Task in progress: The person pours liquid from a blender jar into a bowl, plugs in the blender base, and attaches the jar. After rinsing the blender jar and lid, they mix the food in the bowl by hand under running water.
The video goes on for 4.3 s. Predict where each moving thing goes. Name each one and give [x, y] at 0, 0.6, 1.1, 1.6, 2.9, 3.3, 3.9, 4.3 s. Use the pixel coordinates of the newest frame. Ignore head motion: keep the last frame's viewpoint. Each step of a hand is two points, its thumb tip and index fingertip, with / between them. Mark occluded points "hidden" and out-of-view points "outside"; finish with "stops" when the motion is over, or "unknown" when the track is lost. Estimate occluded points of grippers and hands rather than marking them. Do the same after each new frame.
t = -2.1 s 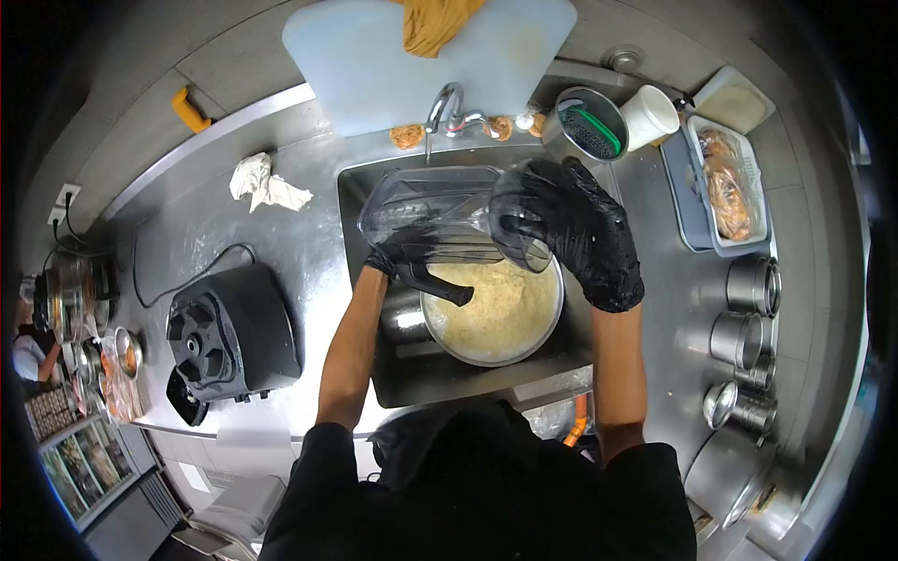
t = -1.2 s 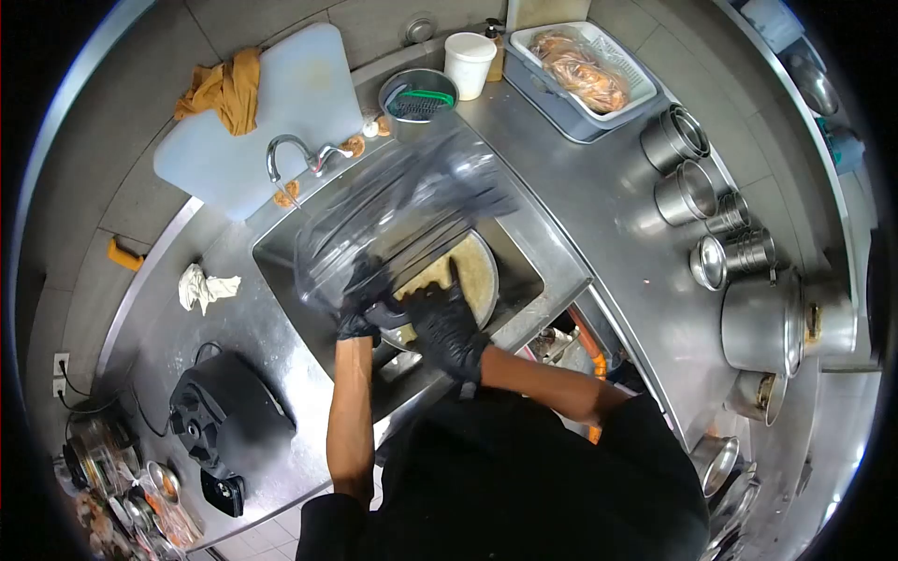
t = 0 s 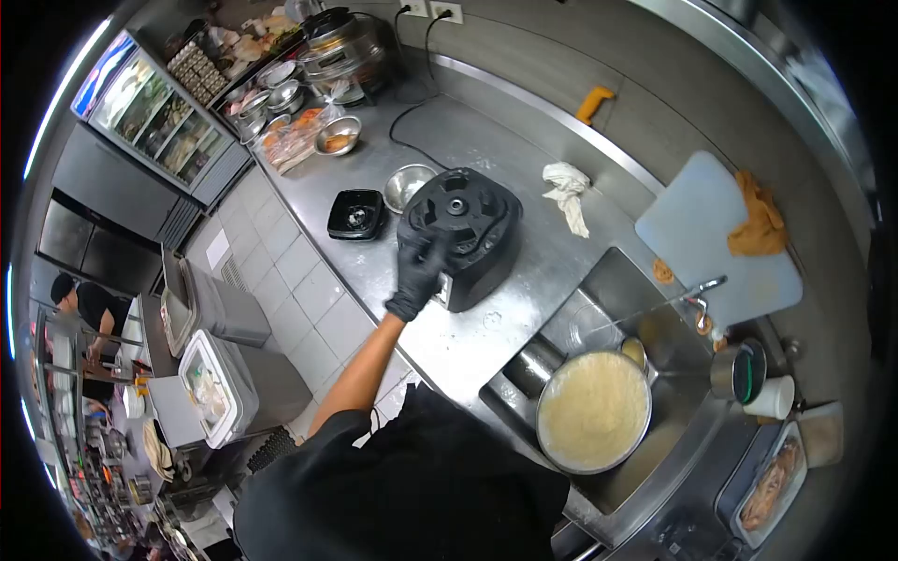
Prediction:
black square blender lid: [356, 215] [356, 215] [356, 215] [356, 215] [341, 189] [574, 322] [641, 322] [645, 314]
black blender power cord with plug: [394, 130] [394, 130] [436, 166] [398, 139] [426, 111] stops
left hand: [441, 240]/[444, 234] [334, 215]/[332, 225] [428, 31]/[426, 34] [401, 37]/[407, 41] [298, 189]/[315, 181] [542, 313]/[532, 282] [362, 231]/[339, 210] [367, 231]/[355, 213]
right hand: [670, 553]/outside [629, 383]/[637, 375] [608, 312]/[609, 308] [590, 347]/[593, 345] [511, 326]/[514, 316] [581, 351]/[578, 337] [655, 317]/[667, 314] [644, 300]/[656, 290]

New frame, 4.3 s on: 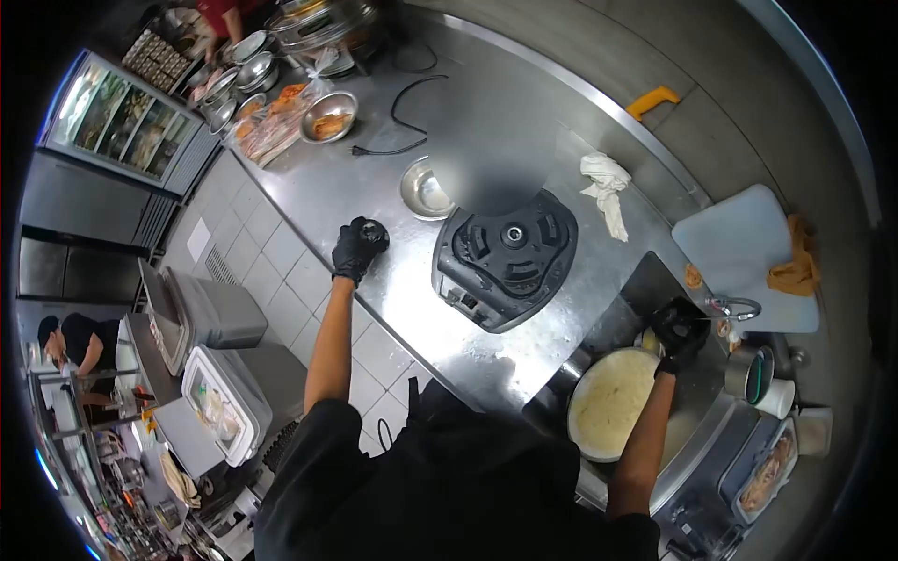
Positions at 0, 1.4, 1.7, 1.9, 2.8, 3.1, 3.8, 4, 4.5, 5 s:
black square blender lid: [678, 325] [657, 310] [649, 314] [653, 325] [664, 318] [663, 319] [671, 316] [669, 317] [664, 320] [673, 330]
small clear blender lid cap: [370, 231] [605, 346] stops
left hand: [383, 240]/[364, 218] [611, 356]/[605, 332] [611, 361]/[613, 337] [613, 357]/[615, 329] stops
right hand: [680, 314]/[690, 303] [645, 332]/[649, 314] [630, 337]/[633, 317] [643, 325]/[639, 312] [681, 317]/[679, 307] [680, 318]/[677, 309] [677, 323]/[675, 314] [666, 322]/[670, 312] [668, 313]/[670, 305] [687, 345]/[684, 329]

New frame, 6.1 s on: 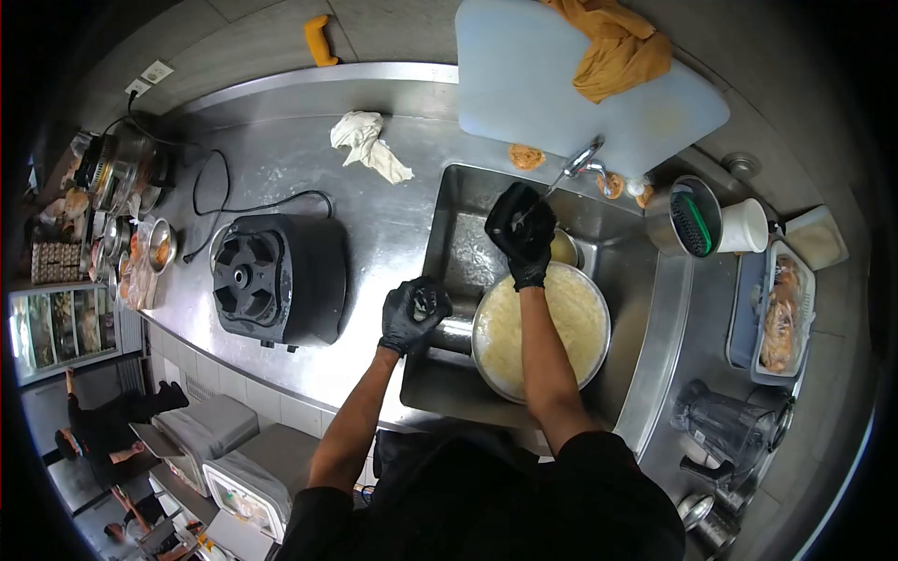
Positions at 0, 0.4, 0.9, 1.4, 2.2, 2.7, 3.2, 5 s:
black square blender lid: [519, 220] [497, 214] [610, 264] [638, 340] [625, 345] [623, 343] [616, 341] [529, 242]
small clear blender lid cap: [424, 304] [428, 304] [519, 214] [533, 214] [524, 218] [536, 213] [527, 217] hidden
left hand: [445, 306]/[428, 278] [449, 307]/[433, 281] [525, 201]/[522, 207] [527, 197]/[528, 196] [520, 197]/[519, 203] [537, 210]/[536, 216] [514, 184]/[528, 190] [557, 194]/[546, 171]
right hand: [546, 224]/[531, 208] [515, 214]/[500, 197] [615, 276]/[634, 263] [643, 339]/[661, 338] [632, 342]/[647, 338] [629, 342]/[647, 341] [621, 340]/[645, 344] [519, 224]/[507, 220]

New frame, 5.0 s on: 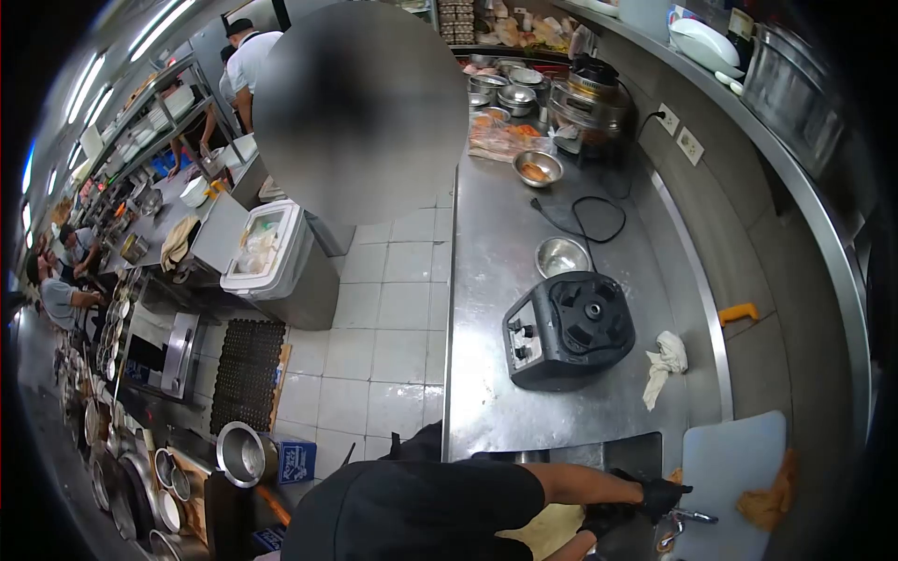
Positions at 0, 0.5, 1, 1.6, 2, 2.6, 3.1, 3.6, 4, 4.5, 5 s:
black square blender lid: [612, 508] [613, 519] [615, 507] [625, 486] [645, 489] [661, 509] [614, 490] hidden hidden hidden hidden
small clear blender lid cap: hidden [680, 505] [646, 466] [573, 472] [582, 453] [588, 455] [595, 527] outside hidden hidden hidden
left hand: [666, 514]/[678, 500] [667, 507]/[694, 495] [650, 477]/[658, 455] [575, 475]/[586, 466] [581, 460]/[595, 449] [585, 459]/[600, 449] [585, 446]/[581, 451] outside unknown
right hand: [626, 496]/[623, 487] [617, 516]/[624, 512] [623, 512]/[625, 513] [632, 497]/[634, 492] [651, 507]/[657, 493] [662, 503]/[669, 499] [634, 499]/[633, 493] unknown

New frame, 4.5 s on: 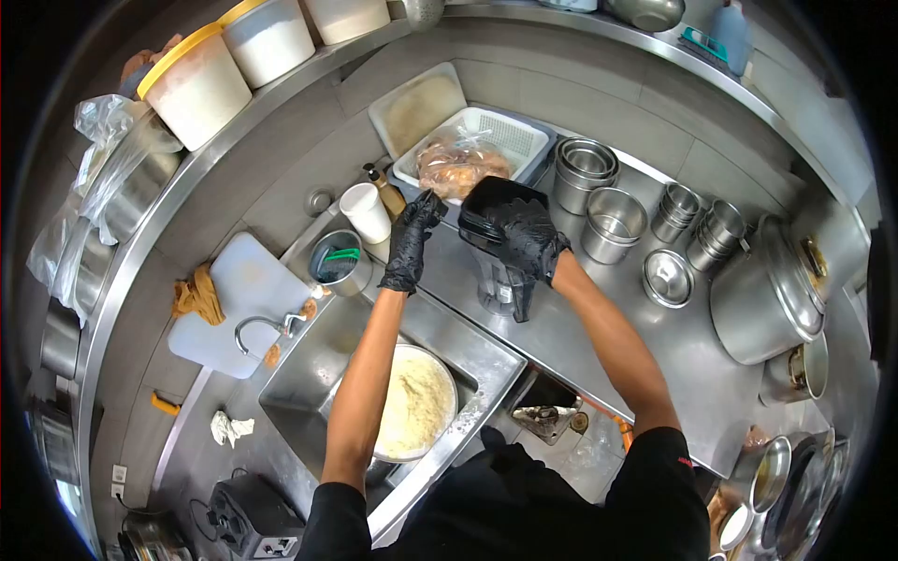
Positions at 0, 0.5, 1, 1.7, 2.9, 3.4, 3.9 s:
small clear blender lid cap: [434, 205] [495, 184] hidden hidden hidden hidden hidden
left hand: [429, 200]/[434, 192] [508, 198]/[494, 170] [372, 282]/[369, 269] [313, 503]/[310, 501] outside outside [281, 477]/[278, 471]
right hand: [479, 227]/[472, 205] [501, 184]/[494, 169] [502, 213]/[507, 205] [483, 219]/[483, 213] [315, 476]/[318, 472] [270, 434]/[273, 432] [350, 375]/[353, 359]

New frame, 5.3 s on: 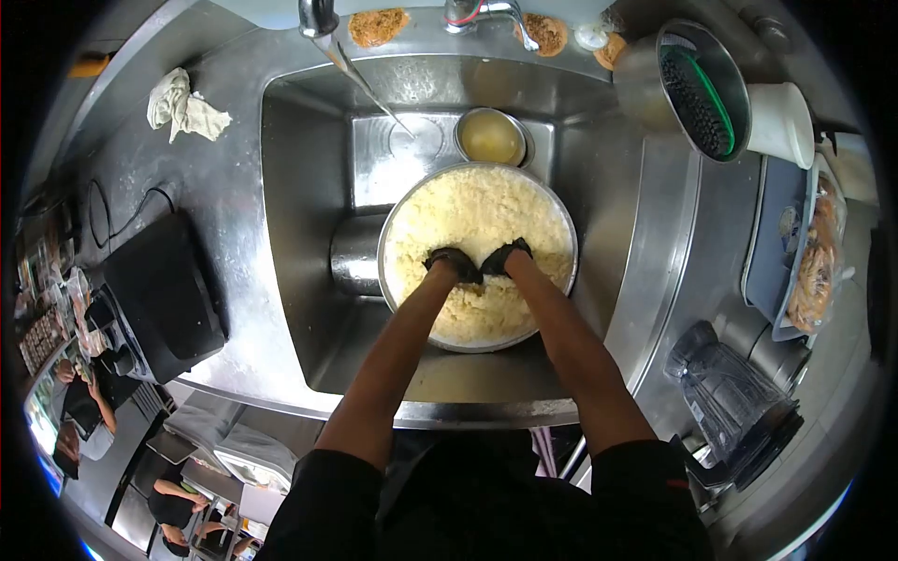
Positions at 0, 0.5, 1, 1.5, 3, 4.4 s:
left hand: [482, 287]/[466, 262] [476, 279]/[467, 267] [480, 304]/[470, 265] [470, 290]/[465, 272] [445, 226]/[438, 194] [464, 201]/[456, 200]
right hand: [482, 265]/[488, 255] [487, 267]/[498, 265] [478, 285]/[493, 270] [491, 286]/[495, 271] [467, 195]/[465, 178] [469, 192]/[472, 190]

